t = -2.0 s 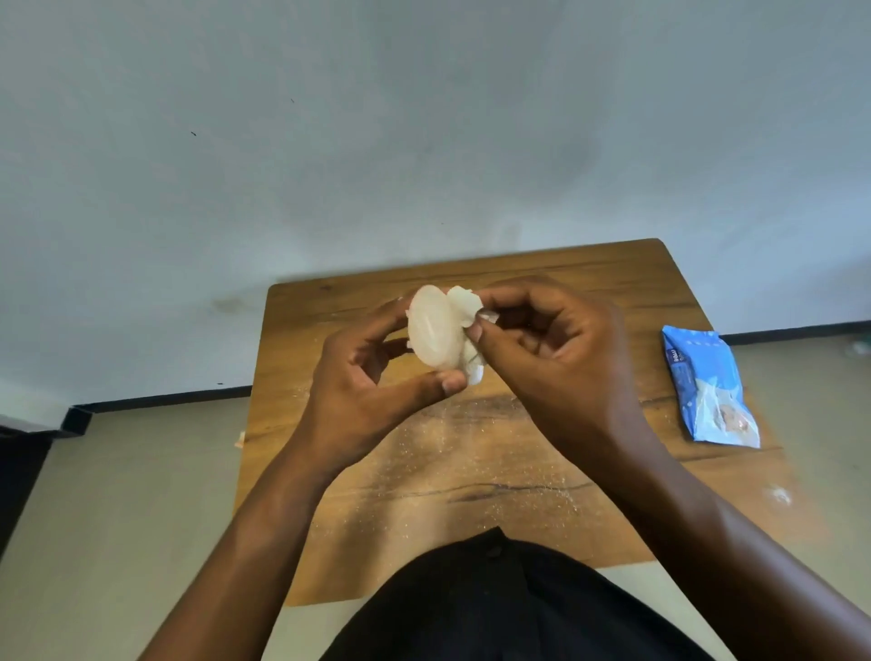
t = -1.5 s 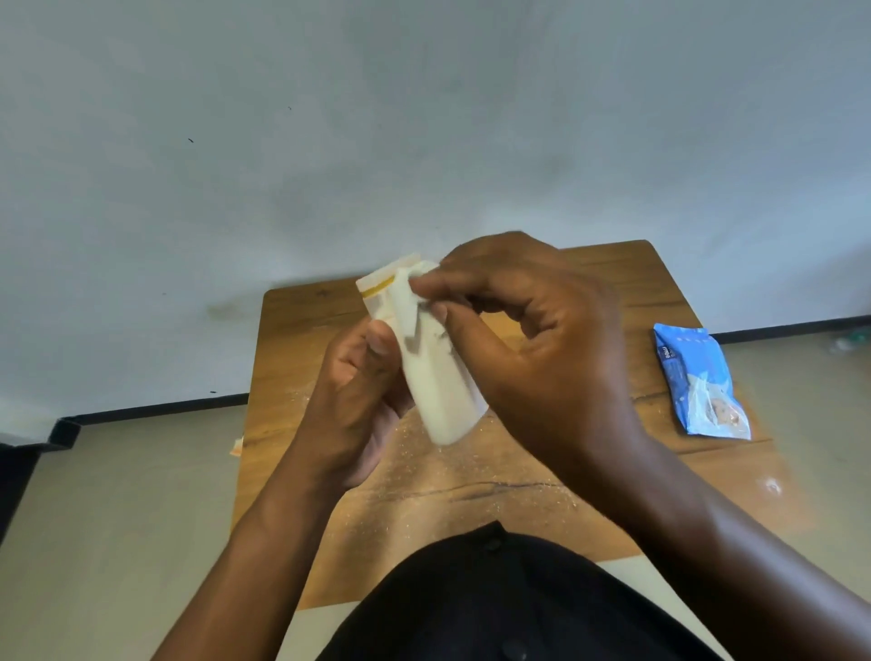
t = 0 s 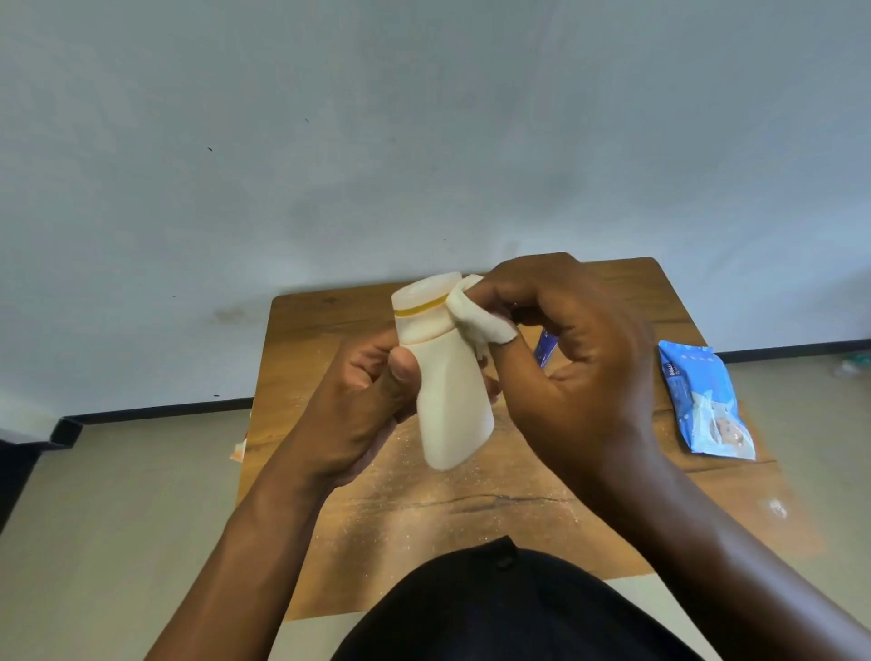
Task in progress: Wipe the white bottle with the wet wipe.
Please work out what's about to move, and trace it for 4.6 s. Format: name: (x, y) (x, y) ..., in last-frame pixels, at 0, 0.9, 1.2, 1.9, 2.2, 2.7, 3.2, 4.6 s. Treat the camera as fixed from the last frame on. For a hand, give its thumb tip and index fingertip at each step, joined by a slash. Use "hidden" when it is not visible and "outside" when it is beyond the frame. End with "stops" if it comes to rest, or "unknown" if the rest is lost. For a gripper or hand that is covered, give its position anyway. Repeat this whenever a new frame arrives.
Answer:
white bottle with yellow-banded cap: (445, 373) (451, 390) (441, 360) (439, 365) (442, 354) (428, 350) (427, 352) (431, 368)
white wet wipe: (478, 316) (507, 361) (472, 344) (463, 359) (479, 357) (498, 318) (482, 339) (453, 356)
left hand: (417, 353)/(463, 331) (486, 428)/(464, 344) (483, 389)/(451, 314) (475, 386)/(441, 325) (477, 371)/(437, 309) (483, 380)/(425, 312) (474, 375)/(438, 299) (460, 383)/(426, 336)
right hand: (489, 319)/(482, 297) (520, 347)/(477, 361) (523, 384)/(487, 381) (486, 379)/(456, 344) (495, 368)/(477, 342) (518, 298)/(507, 280) (493, 337)/(483, 316) (462, 340)/(451, 326)

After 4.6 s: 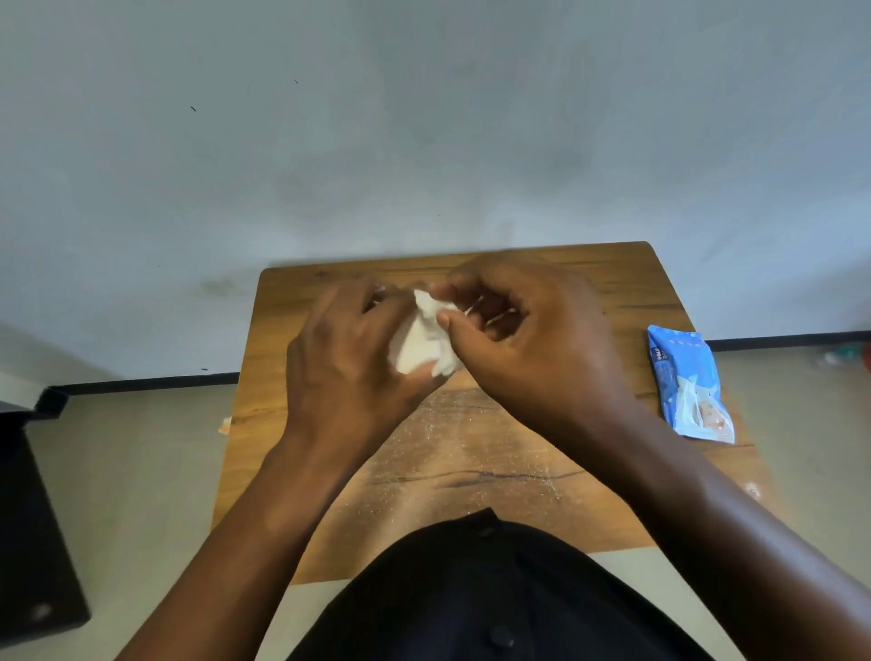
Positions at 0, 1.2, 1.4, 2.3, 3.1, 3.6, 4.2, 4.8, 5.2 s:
white bottle with yellow-banded cap: (416, 341) (411, 321) (396, 314) (423, 330) (413, 321) (423, 327) (397, 356) (371, 344) (361, 338)
white wet wipe: (437, 327) (440, 328) (436, 316) (436, 274) (428, 274) (418, 283) (403, 335) (388, 405) (381, 365)
left hand: (445, 357)/(412, 308) (438, 337)/(402, 275) (448, 327)/(389, 269) (406, 292)/(443, 277) (381, 277)/(427, 271) (397, 303)/(425, 286) (372, 285)/(441, 301) (336, 276)/(417, 299) (322, 275)/(396, 295)
right hand: (447, 311)/(436, 296) (459, 314)/(445, 297) (460, 316)/(443, 291) (451, 287)/(439, 265) (463, 290)/(447, 275) (462, 308)/(435, 288) (440, 343)/(410, 331) (419, 392)/(389, 389) (420, 378)/(393, 366)

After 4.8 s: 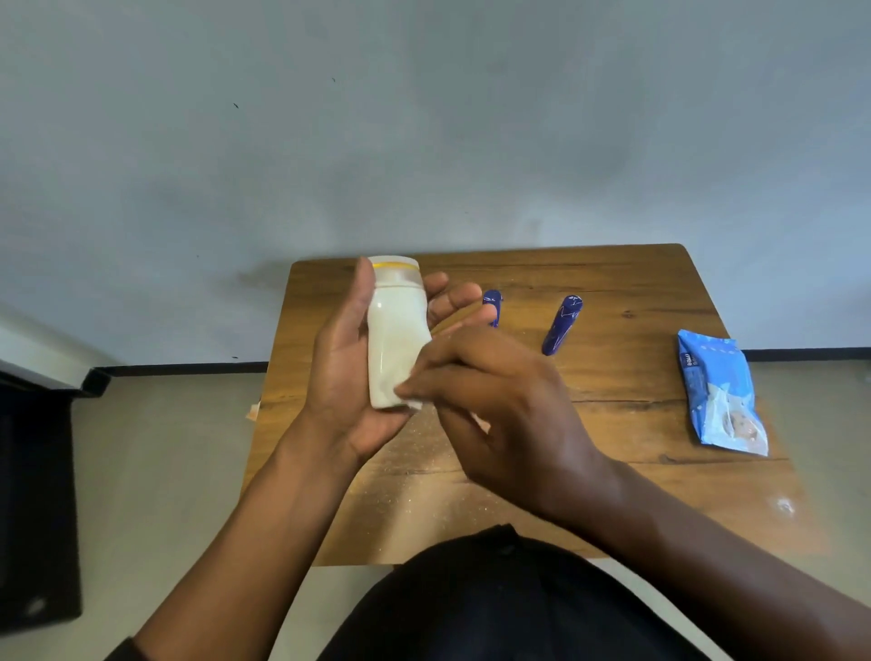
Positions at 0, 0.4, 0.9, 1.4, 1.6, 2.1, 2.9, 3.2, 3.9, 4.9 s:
white bottle with yellow-banded cap: (397, 334) (389, 327) (396, 331) (387, 310) (397, 289) (419, 325) (430, 341) (445, 347) (421, 334) (408, 314)
white wet wipe: (412, 393) (407, 353) (392, 373) (392, 374) (464, 303) (459, 294) (450, 351) (449, 285) (438, 330) (420, 356)
left hand: (366, 266)/(444, 291) (353, 266)/(423, 287) (333, 299)/(408, 300) (341, 259)/(409, 272) (347, 259)/(422, 260) (410, 291)/(442, 277) (422, 309)/(442, 301) (428, 310)/(453, 297) (387, 293)/(446, 292) (402, 284)/(427, 304)
right hand: (443, 381)/(413, 377) (444, 368)/(418, 355) (427, 368)/(405, 352) (426, 372)/(402, 357) (477, 314)/(463, 296) (475, 282)/(463, 256) (468, 350)/(448, 335) (474, 297)/(451, 278) (447, 325)/(428, 311) (442, 352)/(422, 342)

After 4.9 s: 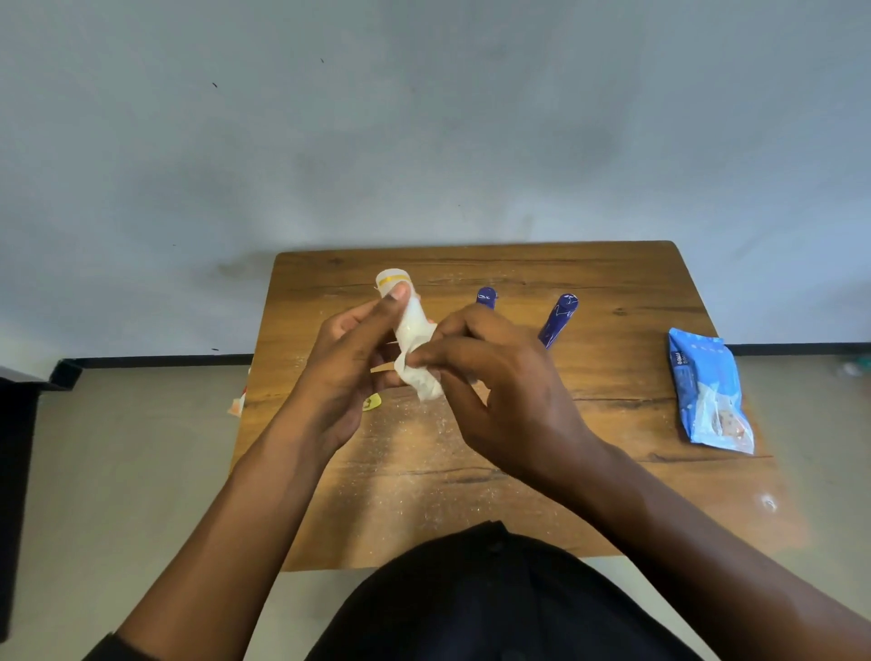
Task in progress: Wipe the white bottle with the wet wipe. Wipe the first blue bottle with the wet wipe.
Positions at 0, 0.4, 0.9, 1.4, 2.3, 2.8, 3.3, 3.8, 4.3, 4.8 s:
white bottle with yellow-banded cap: (411, 324) (391, 310) (385, 290) (397, 322) (406, 330) (429, 362) stops
white wet wipe: (419, 365) (453, 347) (472, 359) (481, 382) (477, 363) (479, 368) (494, 364) (533, 358) (558, 326) (487, 316)
dark blue lotion bottle: (486, 300) (486, 300) (486, 300) (486, 300) (486, 300) (486, 300) (486, 300) (501, 306) (542, 294) (466, 298)
left hand: (401, 288)/(425, 308) (357, 272)/(385, 290) (365, 262)/(371, 262) (401, 343)/(397, 299) (395, 347)/(412, 316) (428, 382)/(433, 343) (473, 332)/(455, 299) (490, 314)/(490, 294) (488, 308)/(497, 277) (431, 320)/(436, 279)
right hand: (443, 360)/(422, 350) (476, 352)/(468, 337) (488, 357)/(484, 346) (496, 382)/(492, 371) (495, 363)/(489, 355) (495, 368)/(490, 359) (513, 365)/(506, 357) (549, 357)/(545, 348) (573, 322)/(569, 301) (502, 321)/(483, 290)

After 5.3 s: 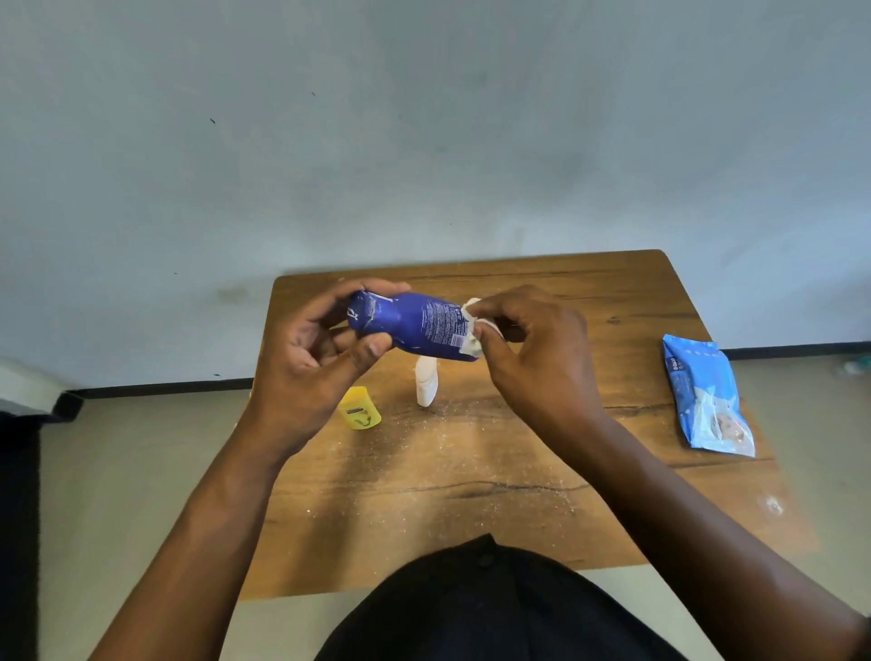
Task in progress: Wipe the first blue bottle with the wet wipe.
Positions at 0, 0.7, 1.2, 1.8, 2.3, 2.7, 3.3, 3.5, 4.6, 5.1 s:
white wet wipe: (475, 326) (472, 327) (468, 318) (472, 311) (496, 289) (424, 281) (435, 277) (495, 263) (503, 270) (458, 290)
dark blue lotion bottle: (415, 324) (403, 330) (389, 309) (398, 303) (395, 284) (409, 308) (413, 303) (428, 295) (459, 296) (464, 276)
left hand: (382, 339)/(384, 294) (360, 340)/(363, 290) (345, 314)/(340, 272) (362, 300)/(346, 282) (343, 276)/(329, 264) (385, 292)/(369, 287) (381, 291)/(382, 311) (382, 291)/(376, 306) (410, 305)/(428, 319) (403, 291)/(436, 314)
right hand: (483, 321)/(472, 305) (486, 327)/(469, 309) (483, 325)/(467, 299) (486, 319)/(470, 291) (512, 298)/(493, 267) (453, 313)/(440, 283) (461, 306)/(445, 277) (506, 290)/(501, 254) (523, 300)/(510, 270) (483, 323)/(470, 297)

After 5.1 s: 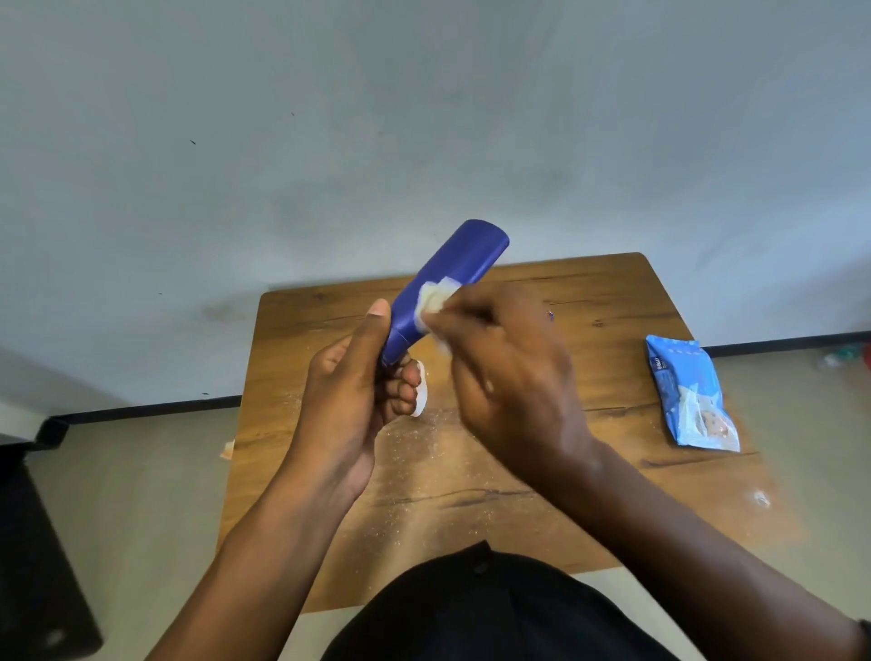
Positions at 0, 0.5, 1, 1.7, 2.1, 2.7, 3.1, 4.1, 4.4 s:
white wet wipe: (435, 301) (456, 295) (476, 295) (442, 324) (445, 320) (457, 312) (465, 301) (504, 279) (428, 323)
dark blue lotion bottle: (440, 288) (437, 305) (429, 317) (417, 334) (420, 348) (405, 359) (408, 342) (400, 332) (411, 347)
left hand: (382, 305)/(416, 326) (388, 311)/(407, 325) (402, 318)/(386, 347) (436, 346)/(402, 310) (439, 342)/(400, 314) (435, 332)/(392, 298) (438, 330)/(394, 278) (424, 351)/(409, 288) (434, 367)/(407, 264)
right hand: (461, 332)/(448, 307) (477, 325)/(459, 301) (491, 315)/(475, 287) (453, 333)/(433, 309) (447, 319)/(430, 299) (435, 331)/(430, 290) (443, 304)/(450, 270) (481, 273)/(482, 253) (448, 337)/(417, 315)

